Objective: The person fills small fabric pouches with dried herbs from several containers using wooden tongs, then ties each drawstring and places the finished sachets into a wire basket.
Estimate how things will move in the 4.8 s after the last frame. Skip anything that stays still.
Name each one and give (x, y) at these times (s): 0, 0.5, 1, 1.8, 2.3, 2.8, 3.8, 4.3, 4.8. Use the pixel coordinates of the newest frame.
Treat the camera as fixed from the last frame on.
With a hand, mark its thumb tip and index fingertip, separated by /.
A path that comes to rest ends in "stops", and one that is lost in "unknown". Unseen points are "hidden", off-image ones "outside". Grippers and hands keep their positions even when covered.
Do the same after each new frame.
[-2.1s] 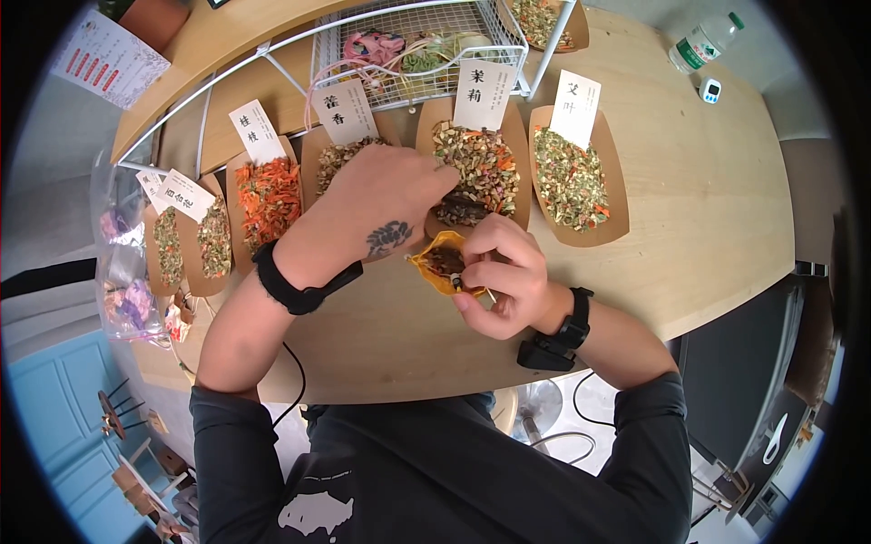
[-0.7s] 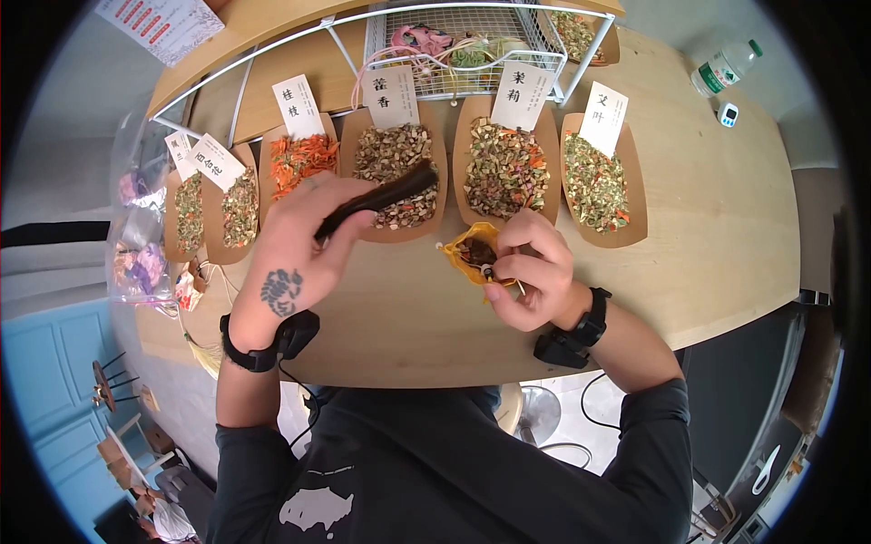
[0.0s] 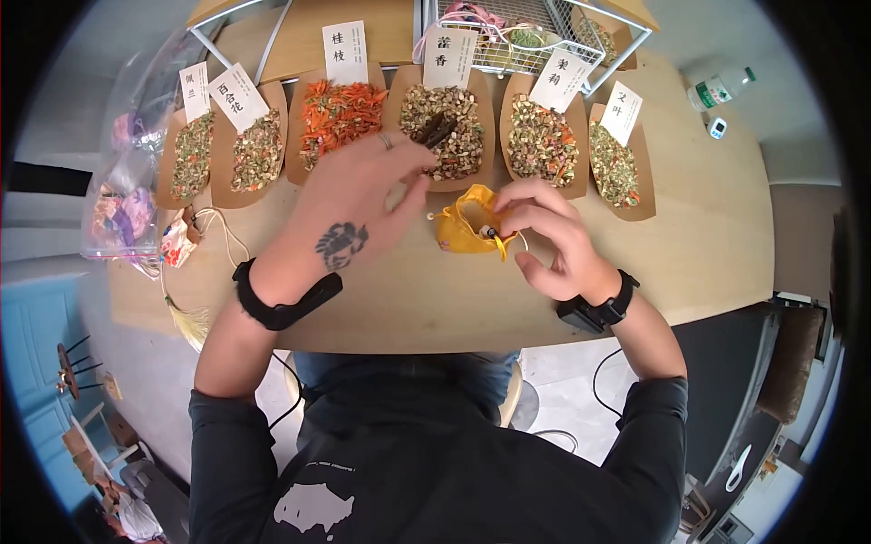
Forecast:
yellow drawstring pouch: (468, 224) (450, 249) (427, 281) (578, 33) (546, 30) hidden hidden (562, 39) (562, 39)
dark wooden tongs: (430, 136) (402, 150) stops
cream floral pouch with tassel: (180, 238) (180, 238) (180, 238) (180, 238) (180, 238) (180, 238) (170, 254) (507, 323) (461, 253)
left hand: (420, 185)/(429, 161) (407, 235)/(409, 231) (374, 266)/(378, 267) (423, 286)/(447, 286) (425, 297)/(445, 301) (435, 301)/(452, 303) (441, 290)/(458, 297) (425, 321)/(437, 320) (426, 271)/(437, 249)
right hand: (509, 258)/(507, 238) (506, 255)/(494, 223) (533, 285)/(497, 230) (612, 56)/(599, 31) (558, 27)/(553, 23) (579, 63)/(551, 39) (157, 271)/(164, 262) (578, 419)/(549, 431) (509, 295)/(488, 292)

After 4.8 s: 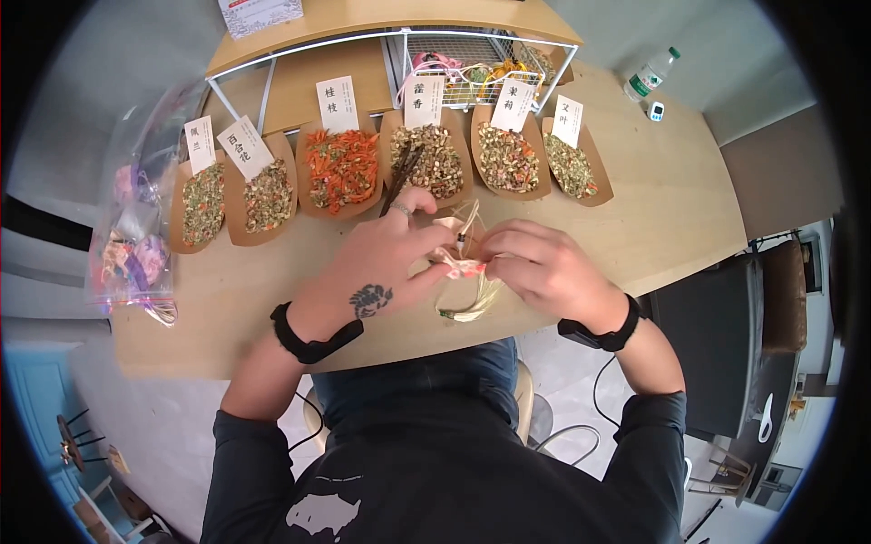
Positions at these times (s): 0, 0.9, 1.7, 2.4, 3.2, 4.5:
dark wooden tongs: (400, 177) (400, 177) (393, 197) (609, 152) (593, 140) (586, 165)
cream floral pouch with tassel: (461, 250) (453, 257) (445, 279) (437, 244) stops
left hand: (439, 265)/(445, 246) (435, 273)/(441, 255) (423, 284)/(439, 275) (410, 247)/(423, 243) stops
right hand: (507, 272)/(492, 269) (486, 293)/(490, 283) (375, 179)/(390, 191) (605, 209)/(597, 175) (598, 152)/(597, 154) (594, 172)/(594, 168)

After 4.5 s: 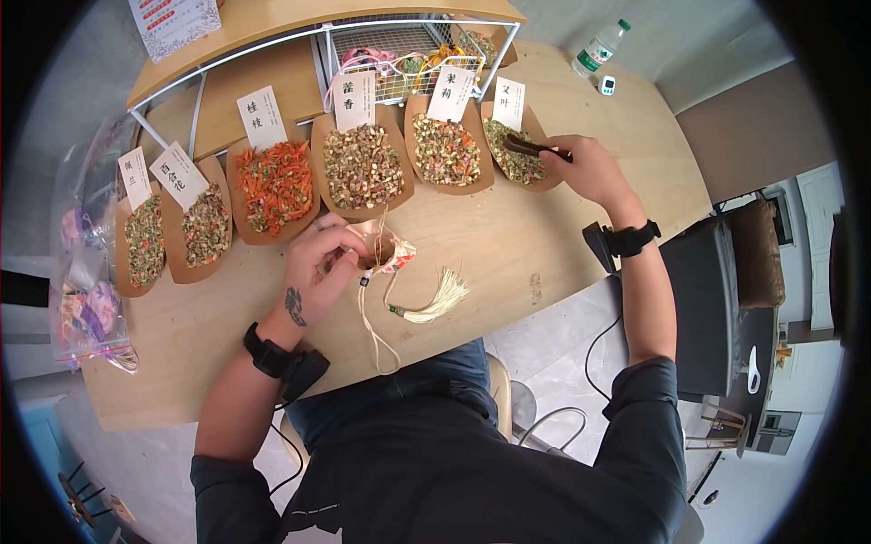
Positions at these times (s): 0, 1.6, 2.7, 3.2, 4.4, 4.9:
dark wooden tongs: (536, 148) (535, 160) (546, 154) (517, 160) (540, 147) (522, 146)
cream floral pouch with tassel: (385, 249) (387, 251) (376, 234) (382, 236) stops
left hand: (352, 257)/(360, 254) (355, 258)/(362, 257) (360, 265)/(364, 245) stops
right hand: (546, 155)/(545, 151) (544, 165)/(544, 162) (558, 160)/(557, 156) (526, 164)/(527, 157) (550, 152)/(552, 151) (535, 150)/(540, 159)

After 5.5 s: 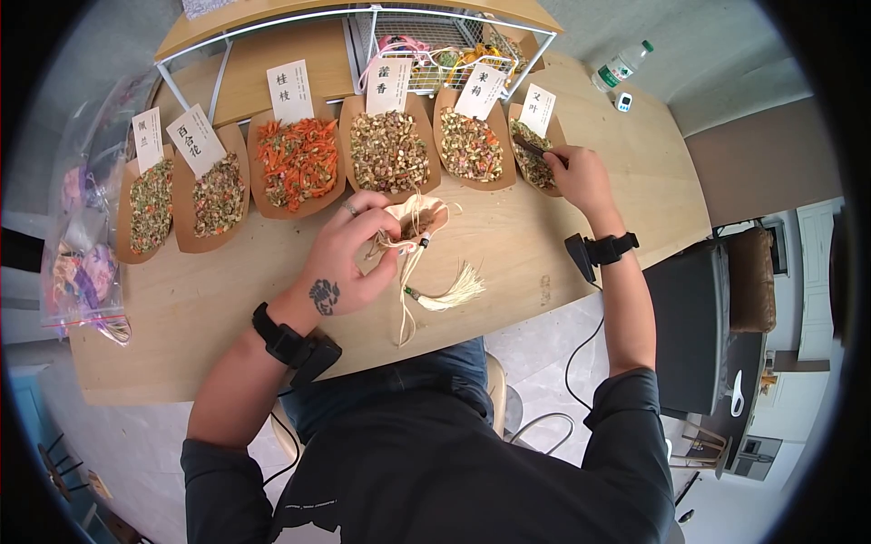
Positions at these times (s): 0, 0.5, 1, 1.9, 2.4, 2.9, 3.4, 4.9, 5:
dark wooden tongs: (538, 151) (554, 147) (561, 150) (456, 212) (575, 175) (560, 170) (550, 169) (565, 160) (555, 160)
right hand: (548, 157)/(548, 157) (563, 155)/(563, 155) (569, 156)/(569, 154) (482, 218)/(481, 197) (590, 179)/(591, 181) (576, 174)/(578, 178) (560, 180)/(560, 171) (574, 167)/(573, 157) (562, 167)/(562, 156)

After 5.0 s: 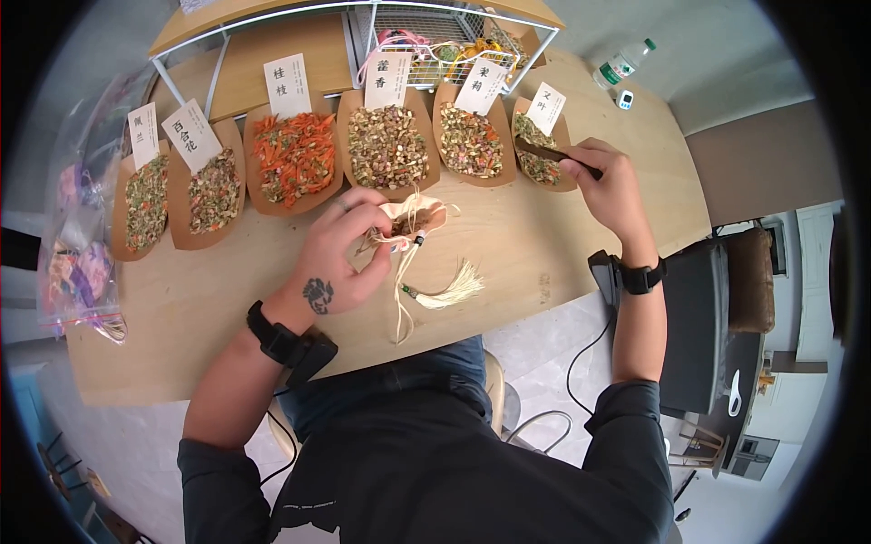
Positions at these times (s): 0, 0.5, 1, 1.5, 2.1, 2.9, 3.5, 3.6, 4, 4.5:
dark wooden tongs: (557, 156) (447, 202) (481, 171) (529, 139) (522, 146) (563, 146) (546, 149) (546, 149) (546, 148) (560, 145)
right hand: (563, 164)/(564, 153) (489, 206)/(472, 186) (499, 190)/(490, 162) (525, 154)/(529, 146) (526, 162)/(525, 148) (569, 153)/(569, 145) (553, 159)/(554, 148) (554, 159)/(554, 148) (552, 158)/(553, 148) (568, 155)/(571, 146)

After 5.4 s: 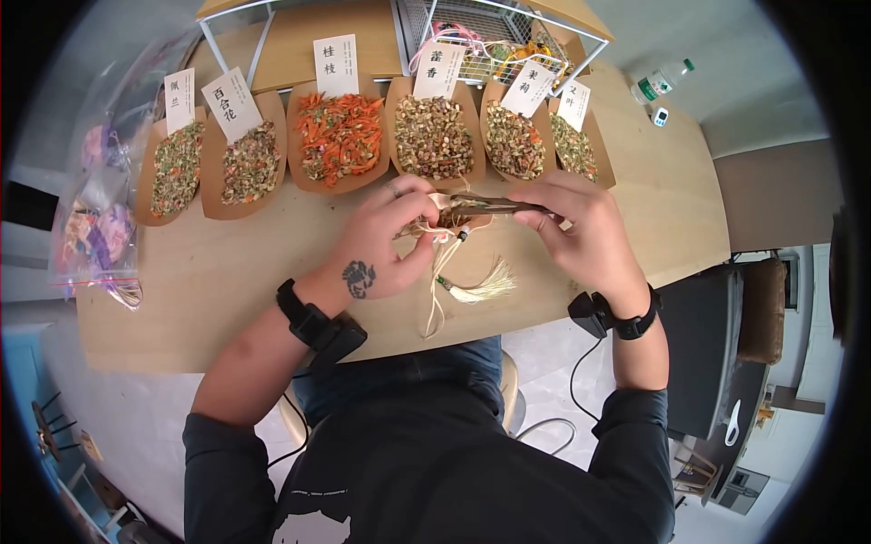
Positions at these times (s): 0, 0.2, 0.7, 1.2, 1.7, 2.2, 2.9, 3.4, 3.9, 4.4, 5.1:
dark wooden tongs: (499, 205) (504, 204) (595, 149) (581, 148) (579, 149) (584, 150) (598, 155) (559, 184) (523, 203) (601, 152) (614, 201)
cream floral pouch with tassel: (455, 218) (455, 216) (457, 216) (458, 216) (458, 215) (458, 215) (459, 216) (458, 215) (456, 214) (449, 213) (384, 175)
right hand: (522, 218)/(514, 195) (536, 210)/(525, 185) (603, 158)/(604, 154) (590, 158)/(592, 153) (587, 160)/(589, 151) (592, 160)/(593, 152) (605, 164)/(606, 157) (565, 192)/(563, 173) (547, 215)/(540, 191) (603, 164)/(608, 153) (510, 152)/(497, 145)

